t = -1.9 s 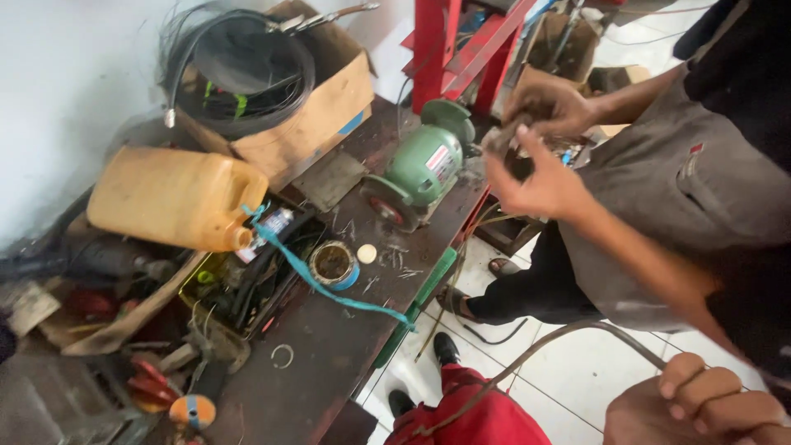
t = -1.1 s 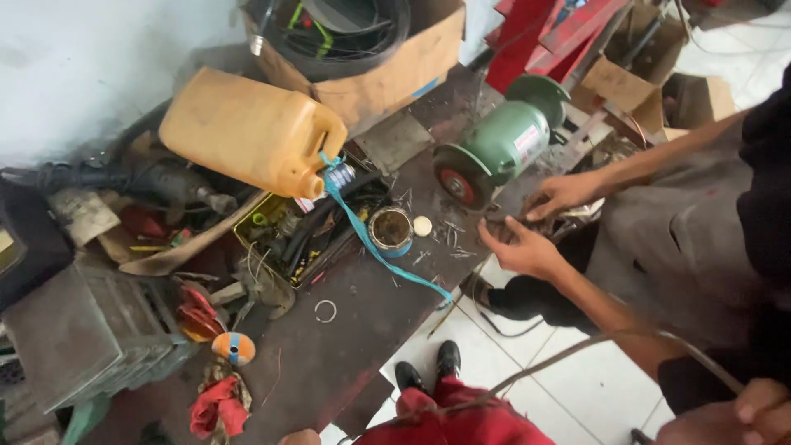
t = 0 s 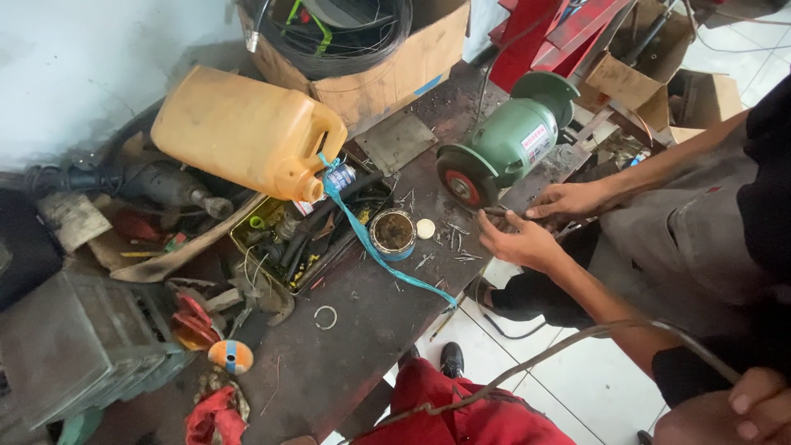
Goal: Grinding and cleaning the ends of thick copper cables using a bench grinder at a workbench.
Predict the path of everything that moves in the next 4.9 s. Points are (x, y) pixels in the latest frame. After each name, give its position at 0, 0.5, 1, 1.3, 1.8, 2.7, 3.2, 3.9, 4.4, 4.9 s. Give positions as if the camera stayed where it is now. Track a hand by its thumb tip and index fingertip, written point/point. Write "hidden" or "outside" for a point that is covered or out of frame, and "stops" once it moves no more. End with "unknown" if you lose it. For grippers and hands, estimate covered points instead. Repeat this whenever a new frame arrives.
bent metal pipe with braided hose: (630, 324) (604, 309) (688, 420) outside (538, 362) outside outside outside outside outside
right hand: (761, 407)/(747, 425) outside outside/(613, 380) outside/(619, 383) (582, 354)/(553, 323) outside outside outside unknown

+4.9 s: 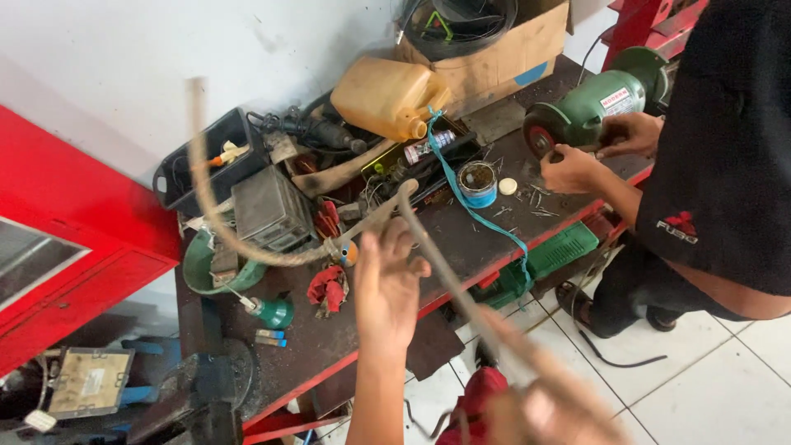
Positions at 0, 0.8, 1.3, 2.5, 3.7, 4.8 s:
bent metal pipe with braided hose: (445, 272) (537, 278) (537, 273) (548, 270) (461, 195) (449, 184)
left hand: (366, 243)/(390, 214) (299, 416)/(343, 411) (278, 381)/(306, 368) (321, 255)/(313, 248) (329, 269)/(346, 276) (325, 227)/(326, 246)
right hand: (521, 413)/(498, 364) (647, 374)/(622, 386) (647, 369)/(630, 392) (643, 358)/(629, 379) (527, 225)/(520, 230) (607, 344)/(583, 348)

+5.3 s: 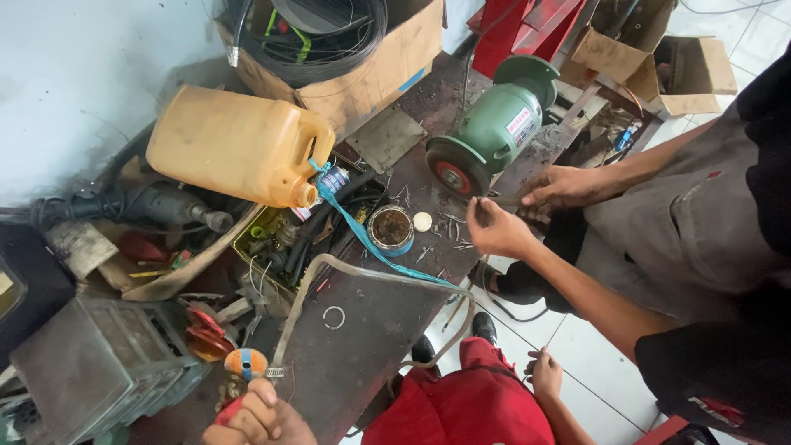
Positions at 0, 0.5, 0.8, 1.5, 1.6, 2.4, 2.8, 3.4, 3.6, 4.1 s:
left hand: (250, 410)/(253, 435) (247, 408)/(254, 432) (235, 424)/(249, 441) (239, 411)/(252, 430) (230, 419)/(248, 439) (232, 428)/outside (232, 425)/(253, 444) (235, 429)/outside (244, 431)/outside (217, 430)/(253, 444)

